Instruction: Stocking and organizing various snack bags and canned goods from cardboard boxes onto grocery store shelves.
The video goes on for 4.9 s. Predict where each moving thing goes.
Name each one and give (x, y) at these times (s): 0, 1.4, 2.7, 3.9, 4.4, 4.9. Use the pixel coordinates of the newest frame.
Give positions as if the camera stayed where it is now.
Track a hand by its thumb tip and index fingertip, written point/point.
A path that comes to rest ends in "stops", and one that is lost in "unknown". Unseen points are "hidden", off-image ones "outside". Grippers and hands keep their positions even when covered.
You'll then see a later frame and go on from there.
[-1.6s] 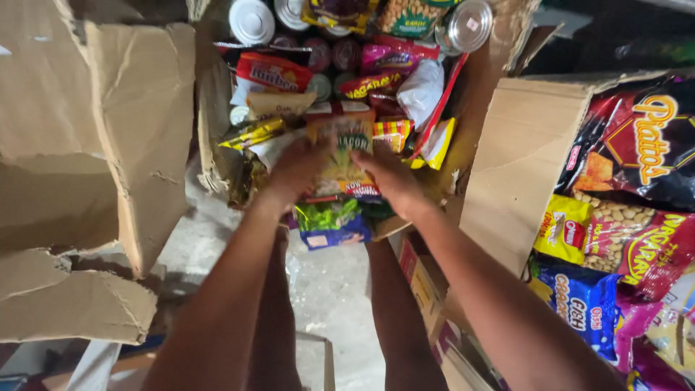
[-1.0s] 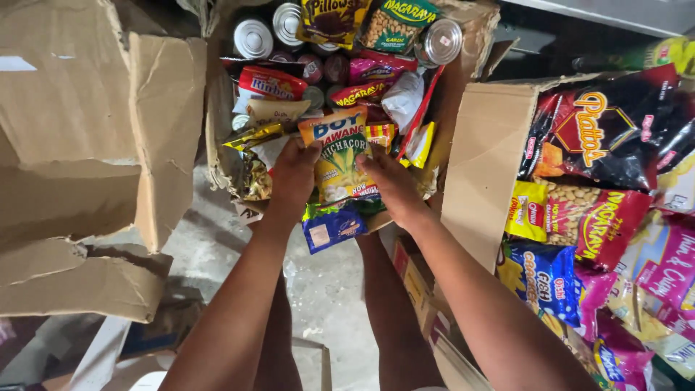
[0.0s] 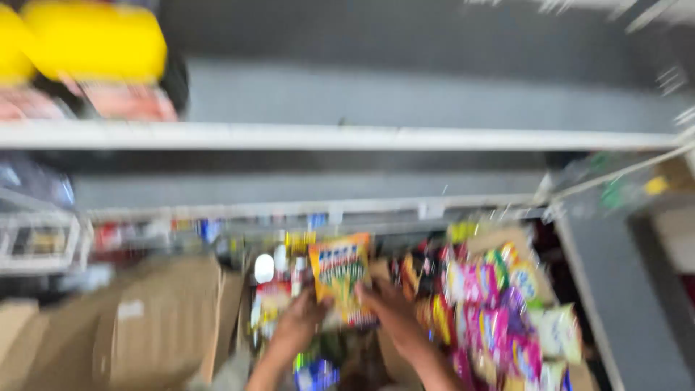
Boy Bawang Chichacorn bag: (342, 277) hidden outside hidden hidden hidden
left hand: (330, 301)/(324, 297) outside outside outside unknown
right hand: (362, 289)/(356, 291) outside outside unknown

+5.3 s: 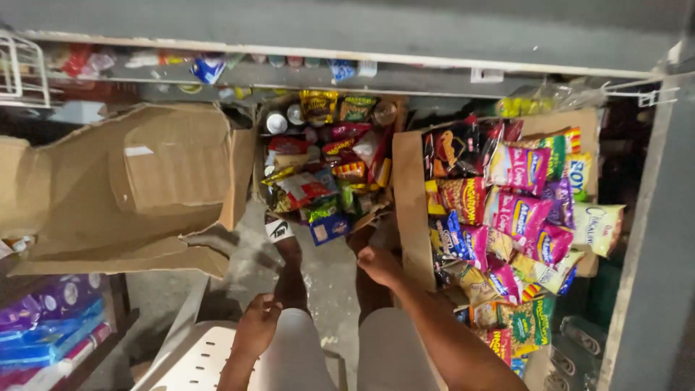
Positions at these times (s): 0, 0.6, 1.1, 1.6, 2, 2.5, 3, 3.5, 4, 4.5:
red Nagaraya cracker nuts bag: (339, 147) (339, 147) (339, 147) (337, 144) (339, 145) (332, 157) (327, 161) (339, 193) (373, 143) (511, 75)
left hand: (278, 303)/(272, 296) (299, 206)/(294, 203) (308, 178)/(309, 174) (315, 175)/(314, 174) (317, 178)/(316, 175) (323, 173)/(312, 155) (327, 162)/(321, 155) (331, 194)/(331, 190) (366, 165)/(367, 131) (635, 214)/(663, 120)
right hand: (358, 260)/(360, 257) (350, 215)/(352, 212) (346, 168)/(343, 161) (343, 165)/(337, 151) (347, 166)/(339, 151) (340, 165)/(336, 153) (334, 171)/(338, 152) (345, 191)/(343, 194) (402, 168)/(401, 144) outside

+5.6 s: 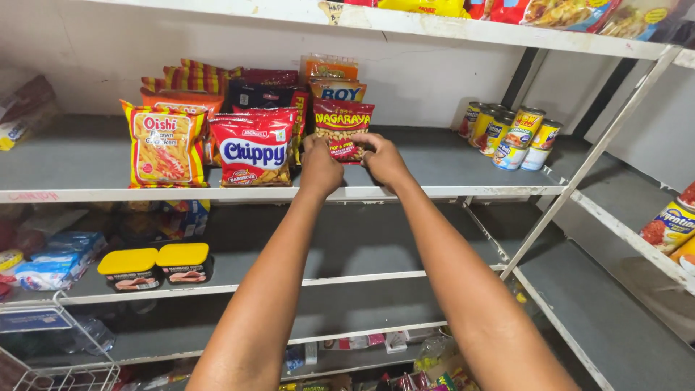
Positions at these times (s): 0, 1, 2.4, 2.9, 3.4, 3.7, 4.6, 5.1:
red Nagaraya cracker nuts bag: (342, 130) (338, 130) (329, 145) stops
right hand: (364, 153)/(352, 136) (361, 158)/(354, 147) outside outside outside outside outside outside

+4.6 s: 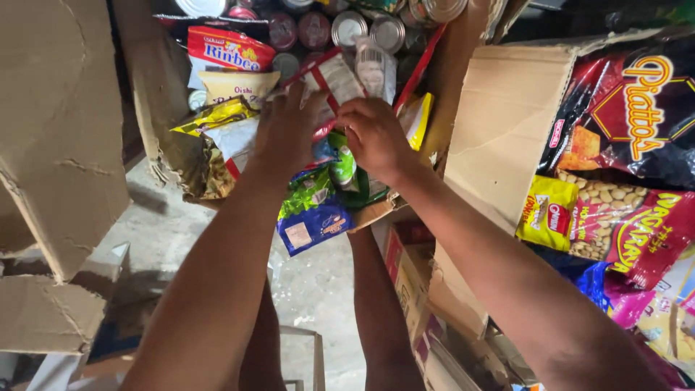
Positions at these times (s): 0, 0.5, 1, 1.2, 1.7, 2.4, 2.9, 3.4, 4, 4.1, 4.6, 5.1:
red Nagaraya cracker nuts bag: (329, 87) (326, 136) (327, 200) (339, 214) hidden hidden hidden hidden hidden hidden hidden hidden
left hand: (311, 145)/(322, 91) (287, 111)/(292, 109) (316, 191)/(319, 194) (322, 215)/(323, 204) unknown
right hand: (350, 133)/(342, 124) (348, 146)/(351, 109) (351, 186)/(340, 191) (367, 210)/(350, 204) unknown

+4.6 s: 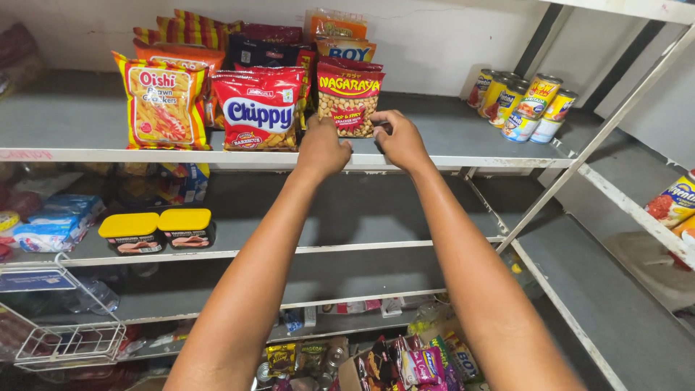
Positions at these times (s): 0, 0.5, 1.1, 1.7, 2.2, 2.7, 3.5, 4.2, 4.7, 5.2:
left hand: (350, 146)/(329, 125) (346, 145)/(327, 128) (343, 172)/(336, 159) unknown
right hand: (375, 133)/(372, 120) (377, 134)/(374, 122) (385, 146)/(385, 140) outside/(320, 383) outside outside (297, 390)/(298, 376) outside/(299, 390) (307, 389)/(305, 380) (304, 372)/(303, 364)

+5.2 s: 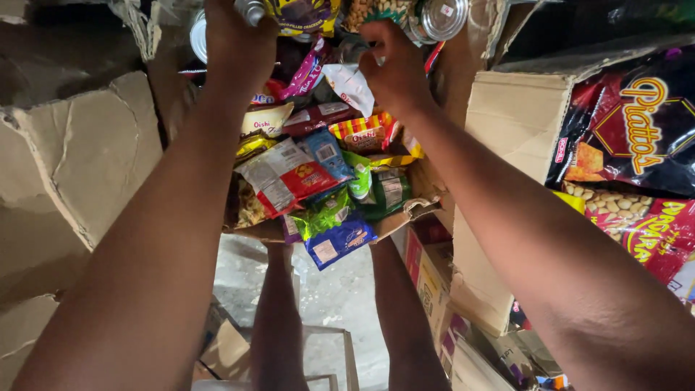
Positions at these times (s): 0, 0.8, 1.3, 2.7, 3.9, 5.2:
maroon Nova chips bag: (318, 116) (316, 127) (310, 137) (351, 286) hidden hidden
green Nagaraya garlic nuts bag: (377, 13) (377, 13) (377, 13) (377, 13) (368, 27) (313, 251)
red and white snack bag: (285, 176) (260, 185) (252, 202) (298, 127) hidden hidden
left hand: (263, 20)/outside (301, 168)/(296, 151) (299, 185)/(295, 165) (313, 255)/(321, 259) (333, 129)/(328, 120) (298, 287)/(305, 250)
right hand: (363, 58)/(362, 35) (342, 163)/(335, 142) (353, 184)/(340, 163) (361, 240)/(352, 243) (412, 37)/(411, 7) (323, 306)/(309, 261)

